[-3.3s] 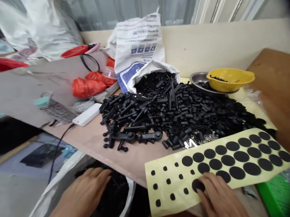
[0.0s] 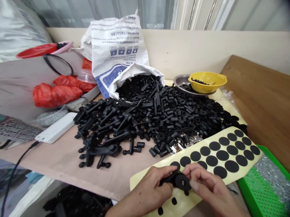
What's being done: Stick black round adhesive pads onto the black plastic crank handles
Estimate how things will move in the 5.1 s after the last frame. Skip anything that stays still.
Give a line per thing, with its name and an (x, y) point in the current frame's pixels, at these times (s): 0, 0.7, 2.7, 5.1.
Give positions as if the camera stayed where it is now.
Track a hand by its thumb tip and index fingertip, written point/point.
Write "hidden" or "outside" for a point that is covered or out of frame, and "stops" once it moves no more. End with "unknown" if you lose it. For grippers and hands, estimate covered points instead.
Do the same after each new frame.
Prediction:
black plastic crank handle: (171, 178) (171, 181) (160, 200) hidden
black round adhesive pad: (183, 182) (180, 185) (161, 180) hidden
left hand: (168, 187)/(178, 175) (174, 185)/(181, 183) (161, 175)/(166, 180) (133, 149)/(136, 138)
right hand: (189, 180)/(195, 191) (186, 183)/(193, 191) (167, 196)/(164, 186) unknown

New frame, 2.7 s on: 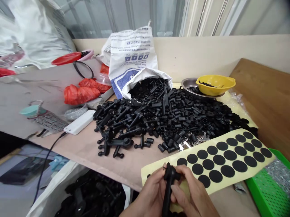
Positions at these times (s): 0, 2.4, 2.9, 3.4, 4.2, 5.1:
black plastic crank handle: hidden hidden (146, 141) (174, 159) (177, 163) (178, 166)
left hand: (170, 166)/(174, 171) (144, 144)/(146, 134) (148, 141)/(146, 127) (174, 167)/(183, 155) (173, 170)/(187, 166) (175, 169)/(187, 165)

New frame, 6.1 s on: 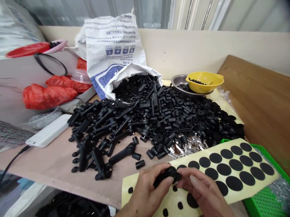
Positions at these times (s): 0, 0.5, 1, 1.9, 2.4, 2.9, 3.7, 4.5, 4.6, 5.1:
black plastic crank handle: (165, 176) (159, 189) hidden hidden hidden hidden hidden hidden hidden hidden
black plastic crank handle: (123, 154) (123, 154) (123, 154) (123, 154) (130, 147) (169, 184) (170, 188) (168, 183) stops
black round adhesive pad: (174, 174) (162, 185) hidden hidden hidden hidden hidden hidden hidden hidden
black round adhesive pad: hidden hidden hidden hidden hidden (185, 182) (185, 185) (180, 187) stops
left hand: (171, 178)/(173, 171) (165, 186)/(165, 185) (143, 199)/(153, 190) (176, 185)/(176, 186) (128, 152)/(134, 146) (164, 187)/(168, 186) (164, 192)/(171, 183) (162, 191)/(175, 175) (162, 192)/(176, 185) (171, 188)/(178, 188)
right hand: (192, 173)/(182, 171) (166, 197)/(158, 180) (198, 188)/(192, 180) unknown

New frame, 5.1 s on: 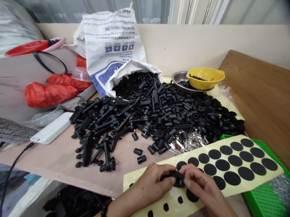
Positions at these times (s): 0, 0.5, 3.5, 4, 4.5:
black plastic crank handle: (107, 156) (107, 156) (107, 156) (120, 157) (163, 175)
left hand: (172, 181)/(178, 181) (172, 180)/(176, 182) (168, 187)/(166, 184) (113, 159)/(122, 155) (157, 181)/(164, 170)

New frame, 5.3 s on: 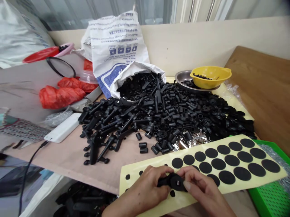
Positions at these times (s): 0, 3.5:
left hand: (164, 192)/(176, 180) (175, 186)/(174, 170)

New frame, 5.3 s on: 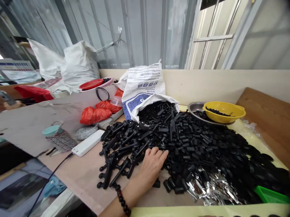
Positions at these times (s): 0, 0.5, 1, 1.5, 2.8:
black plastic crank handle: hidden (171, 167) (187, 197) outside outside
left hand: (154, 164)/(168, 152) (173, 169)/(177, 158) (194, 212)/(195, 189) outside outside

